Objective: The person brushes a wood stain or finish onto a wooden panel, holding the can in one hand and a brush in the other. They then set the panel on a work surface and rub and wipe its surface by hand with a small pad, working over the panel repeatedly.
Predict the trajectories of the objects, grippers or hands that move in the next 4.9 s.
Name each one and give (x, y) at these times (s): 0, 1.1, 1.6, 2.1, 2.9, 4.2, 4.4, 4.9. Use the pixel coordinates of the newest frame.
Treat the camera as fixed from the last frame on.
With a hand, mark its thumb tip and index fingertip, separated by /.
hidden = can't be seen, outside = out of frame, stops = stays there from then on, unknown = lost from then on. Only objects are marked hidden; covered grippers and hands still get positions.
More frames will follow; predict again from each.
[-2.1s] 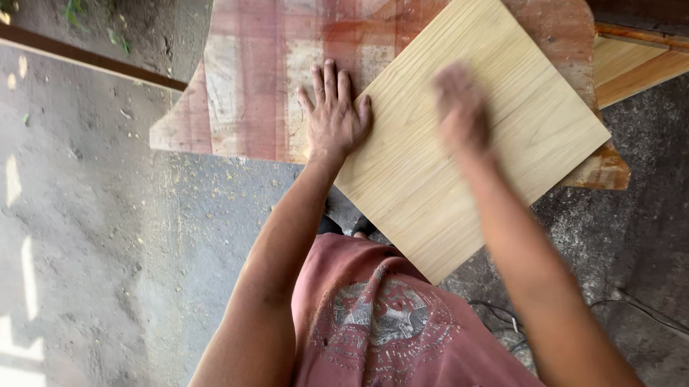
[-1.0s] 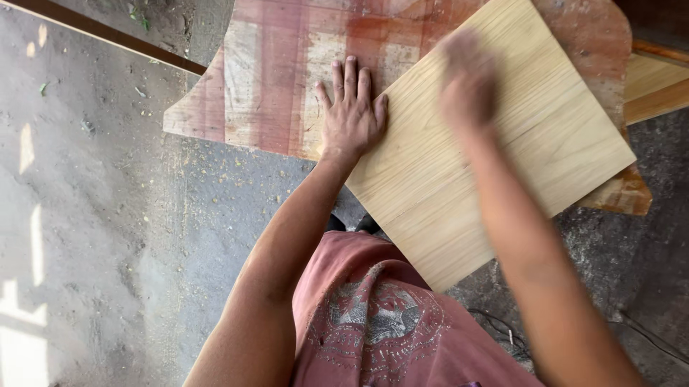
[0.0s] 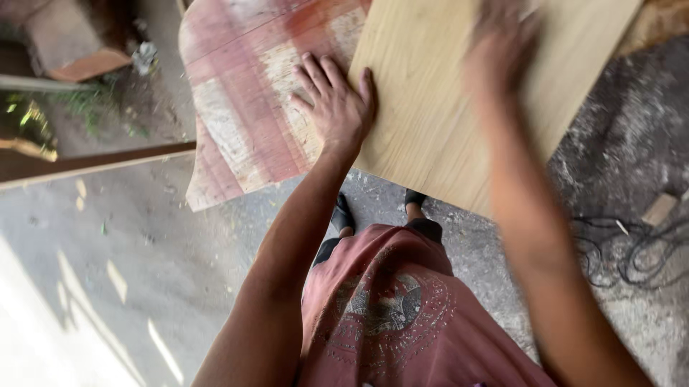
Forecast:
small folded sandpaper piece: hidden hidden outside outside outside (423, 90) outside outside
left hand: (363, 69)/(319, 56) (377, 71)/(329, 53) (390, 64)/(355, 26) (394, 60)/(358, 24) (394, 63)/(358, 27) (390, 56)/(356, 21) stops
right hand: (487, 17)/outside (480, 15)/outside outside (506, 30)/outside outside (415, 96)/(413, 75) outside outside

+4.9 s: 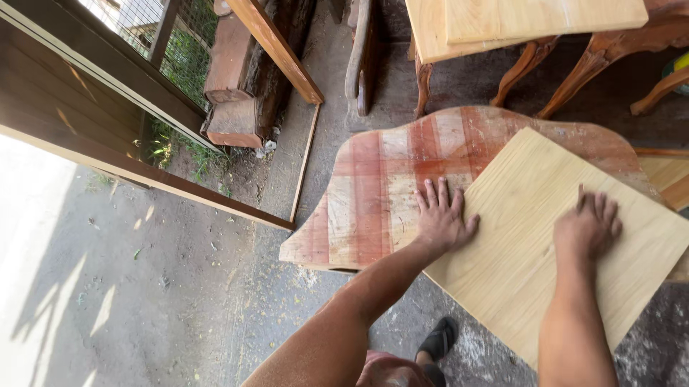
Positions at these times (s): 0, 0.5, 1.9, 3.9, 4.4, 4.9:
small folded sandpaper piece: (588, 200) (592, 203) hidden (514, 322) (518, 336) (563, 296)
right hand: (571, 197)/(578, 190) (573, 199)/(578, 201) (534, 238)/(534, 224) (516, 298)/(518, 276) (519, 313)/(524, 287) (541, 291)/(560, 262)

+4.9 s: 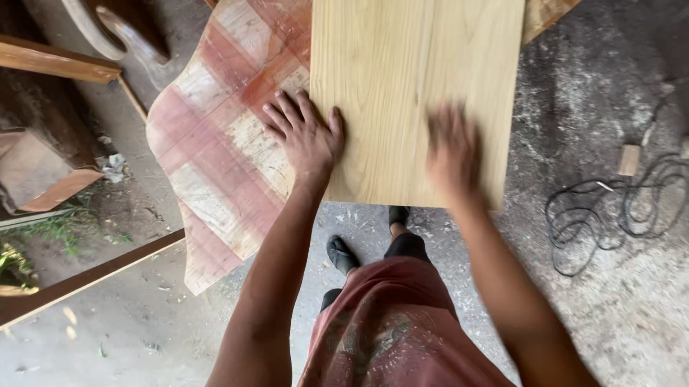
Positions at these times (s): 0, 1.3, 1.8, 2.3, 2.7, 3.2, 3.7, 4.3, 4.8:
light wooden panel: (418, 86) (418, 86) (418, 86) (418, 86) (418, 86) (418, 92) (682, 107) (393, 67) (377, 87)
small folded sandpaper piece: (446, 120) (472, 181) (481, 182) (526, 236) (561, 278) (493, 166) (563, 42) (575, 125) (522, 162)
left hand: (334, 106)/(295, 88) (336, 110)/(297, 92) (335, 111)/(296, 93) (332, 108)/(292, 89) (329, 101)/(292, 82) (416, 193)/(415, 150) (455, 153)/(479, 128) (234, 70)/(229, 62) (288, 100)/(257, 102)
right hand: (428, 128)/(426, 90) (464, 163)/(460, 135) (468, 165)/(472, 138) unknown

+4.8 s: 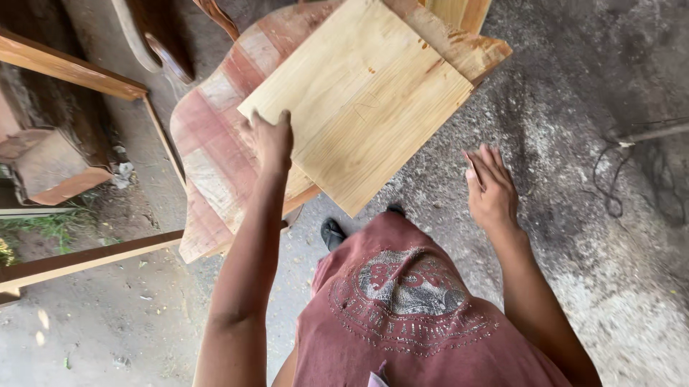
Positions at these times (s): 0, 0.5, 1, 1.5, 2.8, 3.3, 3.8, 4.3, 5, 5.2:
small folded sandpaper piece: (474, 169) hidden hidden hidden hidden hidden (419, 128) (438, 94) (391, 140) (376, 154)
left hand: (289, 109)/(263, 110) (343, 100)/(308, 83) (340, 114)/(302, 98) (338, 114)/(300, 100) (333, 117)/(299, 103) (335, 118)/(300, 105) (338, 121)/(304, 109) (340, 122)/(304, 108) (340, 116)/(303, 102) (339, 110)/(305, 95)
right hand: (469, 169)/(466, 148) (440, 106)/(445, 80) (422, 117)/(423, 96) (400, 115)/(397, 99) (402, 106)/(399, 87) (390, 118)/(386, 97) (412, 121)/(404, 107) (419, 92)/(414, 75) (391, 160)/(381, 137) (398, 147)/(381, 125)

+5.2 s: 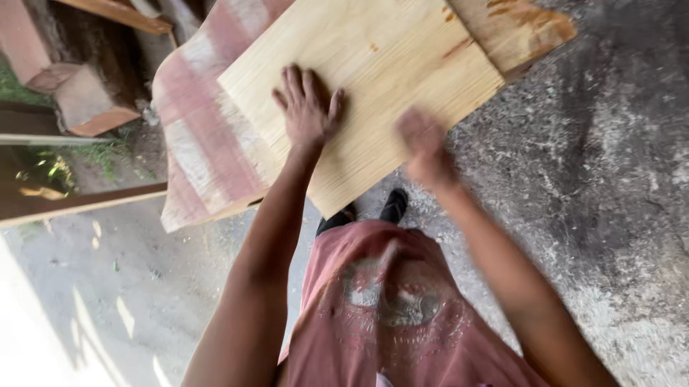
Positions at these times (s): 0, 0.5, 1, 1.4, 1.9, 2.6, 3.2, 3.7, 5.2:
light wooden panel: (361, 75) (360, 77) (360, 77) (371, 83) (373, 43) (394, 90) (397, 89) stops
small folded sandpaper piece: (374, 145) (323, 183) (290, 123) (324, 78) outside (351, 73) (334, 110) (331, 119) outside
left hand: (340, 84)/(305, 61) (303, 188)/(294, 165) (285, 140)/(295, 124) (326, 98)/(331, 65) outside (352, 91)/(359, 61) (337, 120)/(346, 94) (338, 124)/(352, 93) (446, 6)/outside
right hand: (404, 137)/(383, 111) (327, 189)/(319, 183) (329, 105)/(341, 116) (419, 58)/(461, 31) (411, 26)/outside (425, 44)/(463, 13) (428, 47)/(459, 19) stops

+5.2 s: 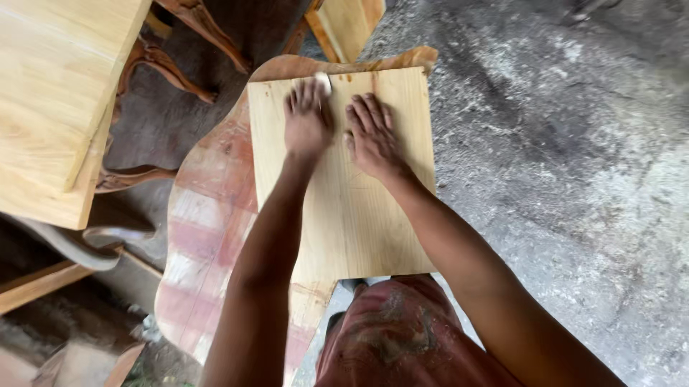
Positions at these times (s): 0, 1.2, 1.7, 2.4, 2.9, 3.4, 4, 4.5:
light wooden panel: (344, 174) (346, 180) (347, 176) (356, 175) (347, 166) (342, 159) (322, 172) (322, 176)
small folded sandpaper piece: (319, 86) (320, 82) (317, 147) (280, 72) (255, 71) (269, 85) (231, 289) (333, 235)
left hand: (332, 103)/(323, 78) (328, 109)/(327, 87) (321, 163)/(317, 141) (290, 104)/(283, 76) (270, 101)/(257, 70) (281, 108)/(270, 77) (241, 296)/(241, 283) (319, 237)/(323, 226)
right hand: (342, 132)/(346, 101) (343, 130)/(346, 100) (343, 133)/(345, 105) (348, 136)/(350, 108) (343, 135)/(348, 104) (340, 129)/(347, 96) (313, 192)/(313, 156) (336, 236)/(328, 223)

